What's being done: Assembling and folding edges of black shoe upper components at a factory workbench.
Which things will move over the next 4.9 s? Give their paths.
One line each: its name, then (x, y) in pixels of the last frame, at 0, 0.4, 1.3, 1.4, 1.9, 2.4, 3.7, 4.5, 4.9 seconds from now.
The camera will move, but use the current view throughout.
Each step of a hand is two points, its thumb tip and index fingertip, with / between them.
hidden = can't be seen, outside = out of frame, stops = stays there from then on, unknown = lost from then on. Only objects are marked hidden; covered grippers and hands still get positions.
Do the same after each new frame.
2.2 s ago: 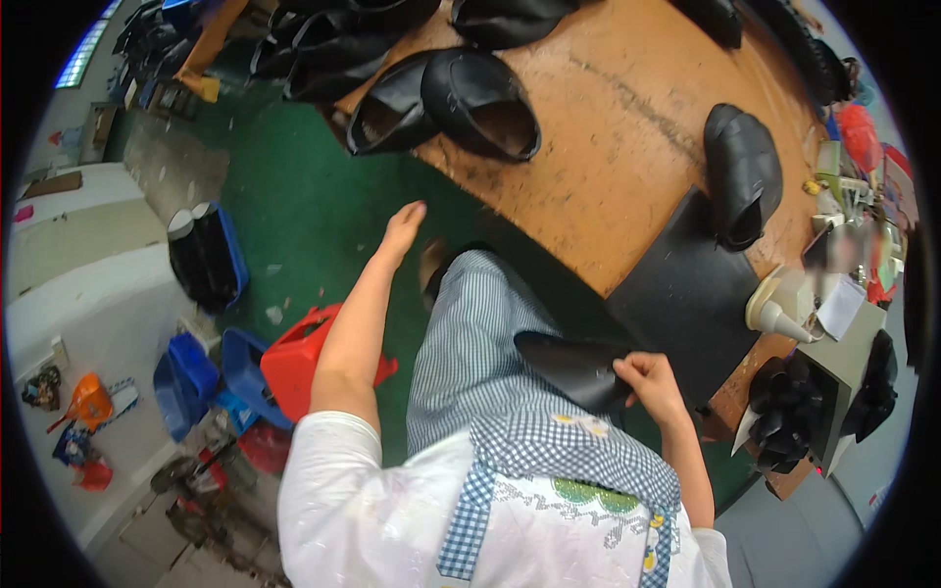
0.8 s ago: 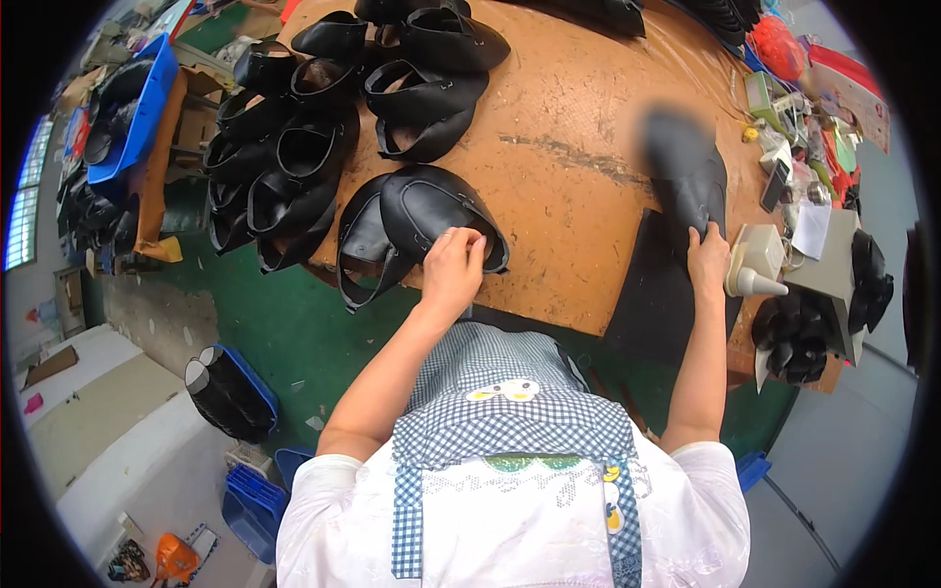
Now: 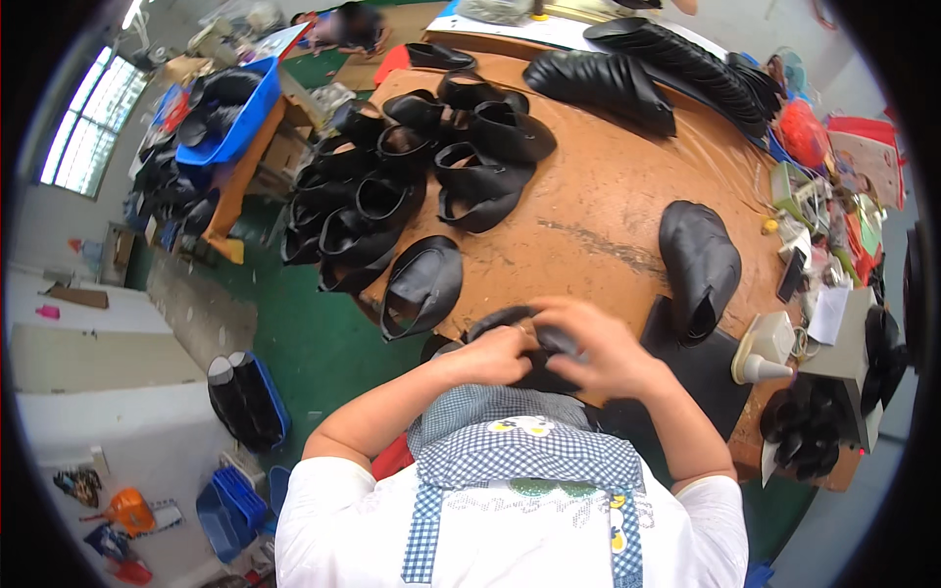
black leather shoe upper: (522, 345) (542, 378) (594, 420) (592, 426) (582, 429) (580, 427) (597, 413) (584, 413) (583, 411)
left hand: (520, 364)/(537, 354) (536, 397)/(542, 388) (572, 397)/(573, 387) (569, 408)/(569, 399) (564, 418)/(561, 403) (567, 408)/(563, 394) (577, 405)/(574, 392) (582, 403)/(586, 389) (584, 402)/(580, 388)
right hand: (567, 356)/(556, 314) (547, 401)/(545, 369) (584, 402)/(576, 396) (583, 411)/(574, 406) (577, 410)/(573, 410) (572, 400)/(569, 397) (599, 394)/(592, 400) (610, 393)/(600, 400) (609, 393)/(601, 400)

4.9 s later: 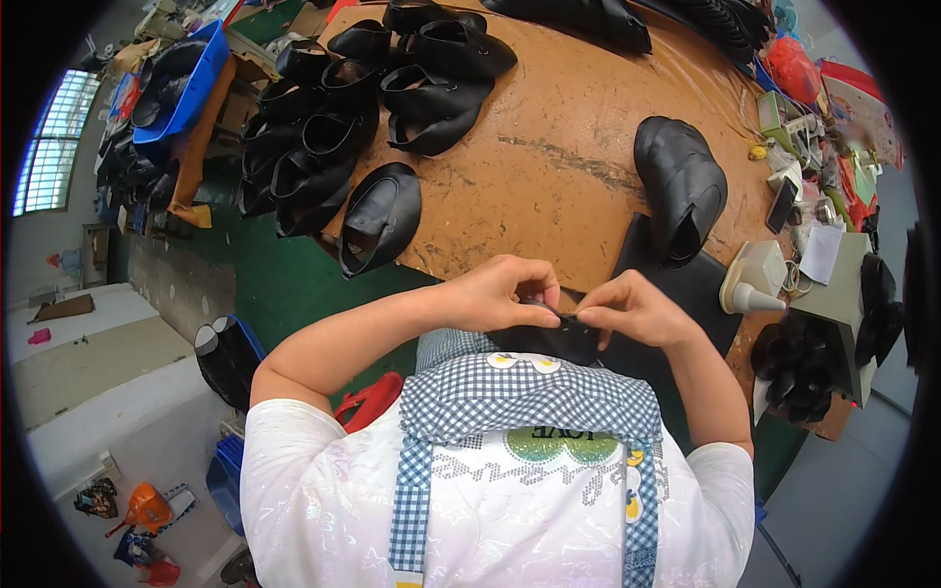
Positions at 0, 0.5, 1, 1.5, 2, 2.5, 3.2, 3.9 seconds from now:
black leather shoe upper: (556, 338) (560, 341) (563, 345) (536, 341) (530, 350) (526, 358) (519, 369) (643, 208)
left hand: (552, 327)/(546, 311) (551, 332)/(545, 311) (566, 334)/(559, 316) (552, 335)/(541, 316) (536, 340)/(525, 322) (534, 344)/(522, 326) (548, 348)/(537, 330) (409, 261)/(397, 237)
right hand: (580, 317)/(573, 325) (586, 310)/(581, 318) (586, 317)/(588, 318) (575, 317)/(575, 322) (564, 318)/(562, 324) (552, 324)/(550, 332) (549, 336)/(544, 346) (648, 254)/(649, 263)

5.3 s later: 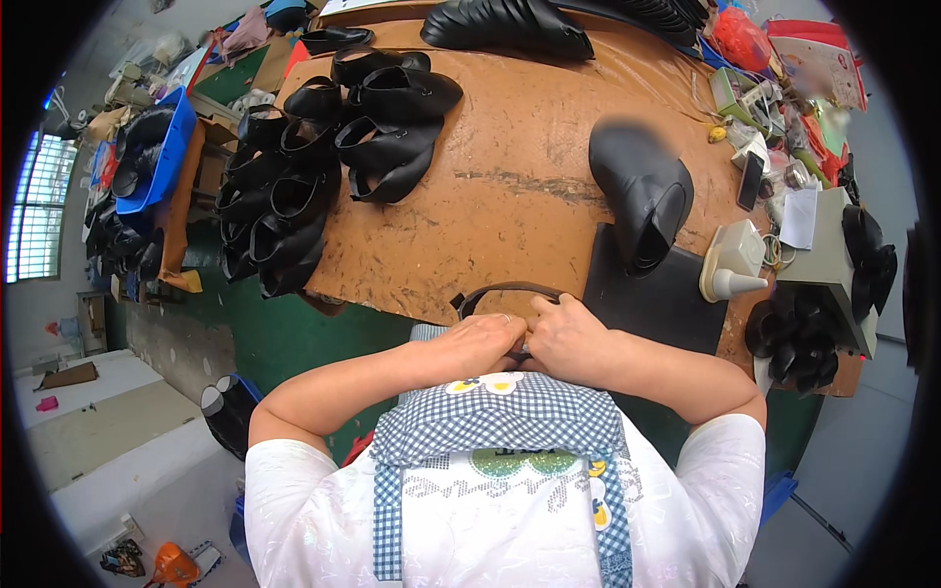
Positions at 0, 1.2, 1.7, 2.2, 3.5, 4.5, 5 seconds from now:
black leather shoe upper: (510, 316) (515, 351) (511, 347) (538, 350) (541, 346) (533, 349) (526, 341)
left hand: (513, 361)/(509, 344) (505, 355)/(499, 340) (489, 342)/(478, 326) (500, 349)/(489, 334) (514, 332)/(512, 319) (517, 330)/(510, 319) (523, 331)/(513, 315)
right hand: (533, 366)/(550, 346) (527, 347)/(531, 343) (505, 328)/(507, 326) (517, 334)/(521, 331) (547, 317)/(545, 327) (528, 320)/(529, 329) (526, 320)/(529, 327)

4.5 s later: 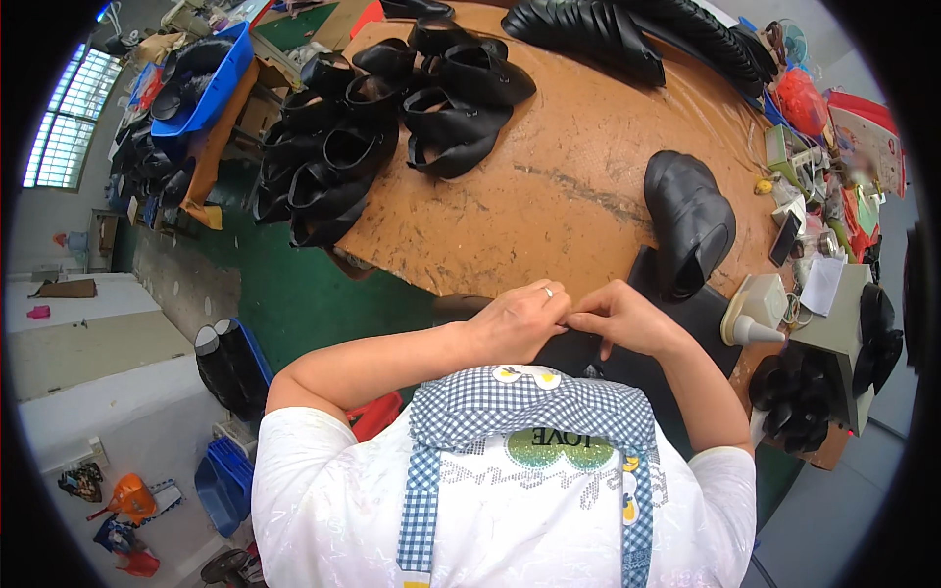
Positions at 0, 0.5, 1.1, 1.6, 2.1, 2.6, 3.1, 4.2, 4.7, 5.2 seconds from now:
black leather shoe upper: (566, 350) (564, 342) (560, 341) (555, 339) (559, 340) (564, 339) (559, 328) (538, 166) (703, 239) (709, 224)
left hand: (559, 327)/(556, 315) (566, 329)/(559, 312) (559, 329)/(551, 312) (558, 330)/(547, 318) (553, 334)/(546, 323) (564, 339)/(549, 322) (560, 329)/(553, 316) (522, 215)/(523, 196) (540, 250)/(541, 235) (504, 201)/(500, 183)
right hand: (572, 320)/(569, 330) (570, 319)/(569, 327) (589, 313)/(586, 322) (569, 316)/(569, 327) (574, 324)/(570, 332) (573, 325)/(569, 337) (576, 317)/(571, 330) (544, 268)/(553, 259) (656, 304)/(666, 293) (653, 274)/(686, 276)

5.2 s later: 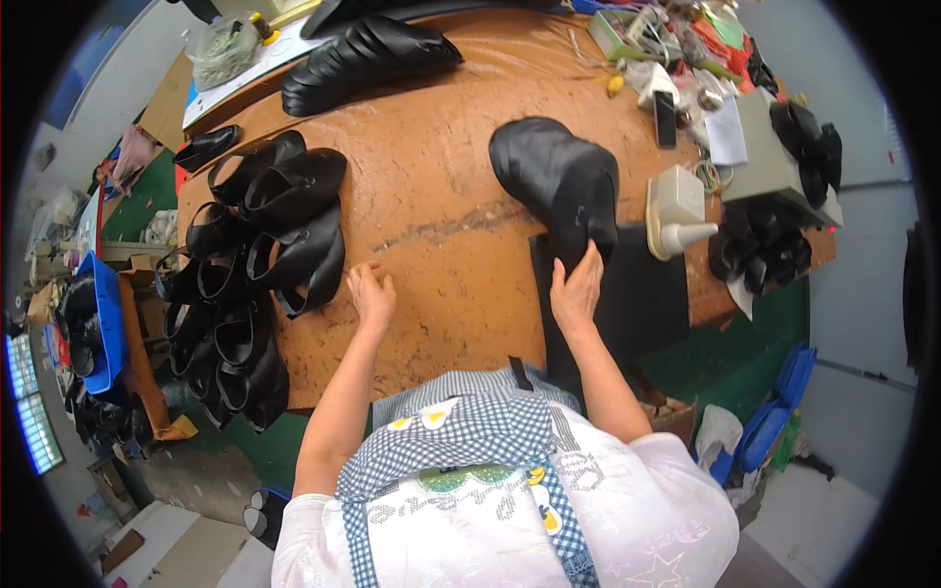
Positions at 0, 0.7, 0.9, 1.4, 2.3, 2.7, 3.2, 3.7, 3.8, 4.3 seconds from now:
black leather shoe upper: (582, 196) (564, 119) (522, 40) (493, 64) (533, 75) (532, 23) (499, 38) (510, 38) (511, 37) hidden
nested stack of black shoe uppers: (559, 176) (529, 114) (490, 32) (462, 57) (511, 65) (499, 6) (471, 38) (486, 30) stops
left hand: (391, 282)/(378, 268) (405, 254)/(382, 229) (408, 258)/(384, 232) stops
right hand: (559, 263)/(591, 244) (547, 147)/(558, 134) (504, 74)/(518, 60) (497, 91)/(502, 79) (526, 91)/(540, 80) (514, 58)/(525, 41) (509, 82)/(508, 64) (524, 85)/(543, 75) (502, 108)/(522, 88) (455, 313)/(443, 283)

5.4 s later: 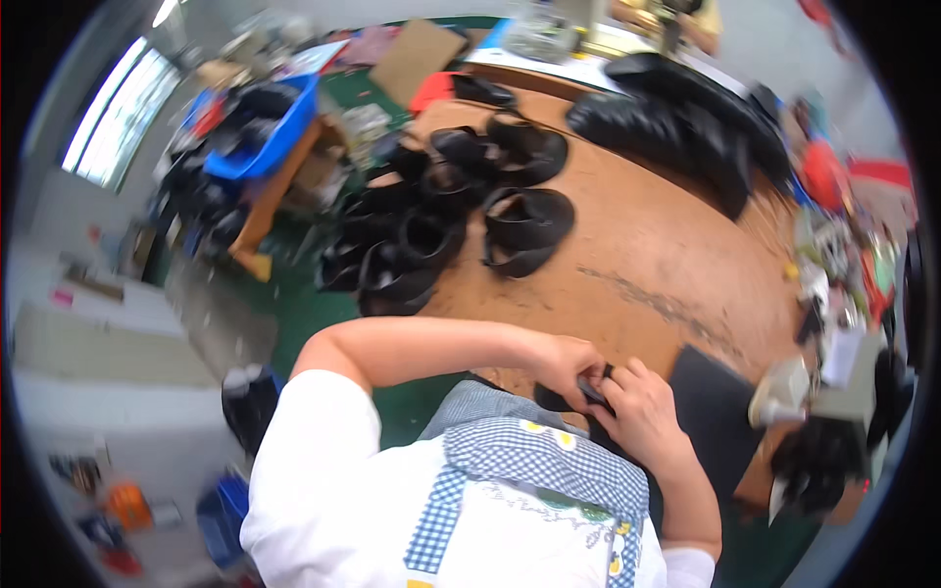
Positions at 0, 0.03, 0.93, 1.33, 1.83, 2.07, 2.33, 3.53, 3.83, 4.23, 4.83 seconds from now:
black leather shoe upper: (581, 397) (581, 400) (599, 448) (597, 431) (607, 425) (613, 410) (610, 416) (599, 421) (590, 419) (566, 396) (521, 317)
left hand: (578, 406)/(586, 392) (579, 407)/(584, 391) (571, 436)/(576, 431) (576, 425)/(574, 410) (585, 409)/(581, 395) (587, 406)/(579, 389) (589, 407)/(582, 393) (582, 417)/(573, 401) (575, 417)/(565, 399) (561, 399)/(553, 383) (547, 343)/(544, 323)
right hand: (591, 413)/(603, 391) (592, 413)/(604, 391) (592, 432)/(589, 427) (593, 414)/(596, 411) (588, 400)/(587, 404) (615, 387)/(614, 395) (605, 398)/(601, 406) (606, 404)/(603, 402) (599, 402)/(597, 403) (580, 388)/(576, 395) (551, 329)/(545, 343)

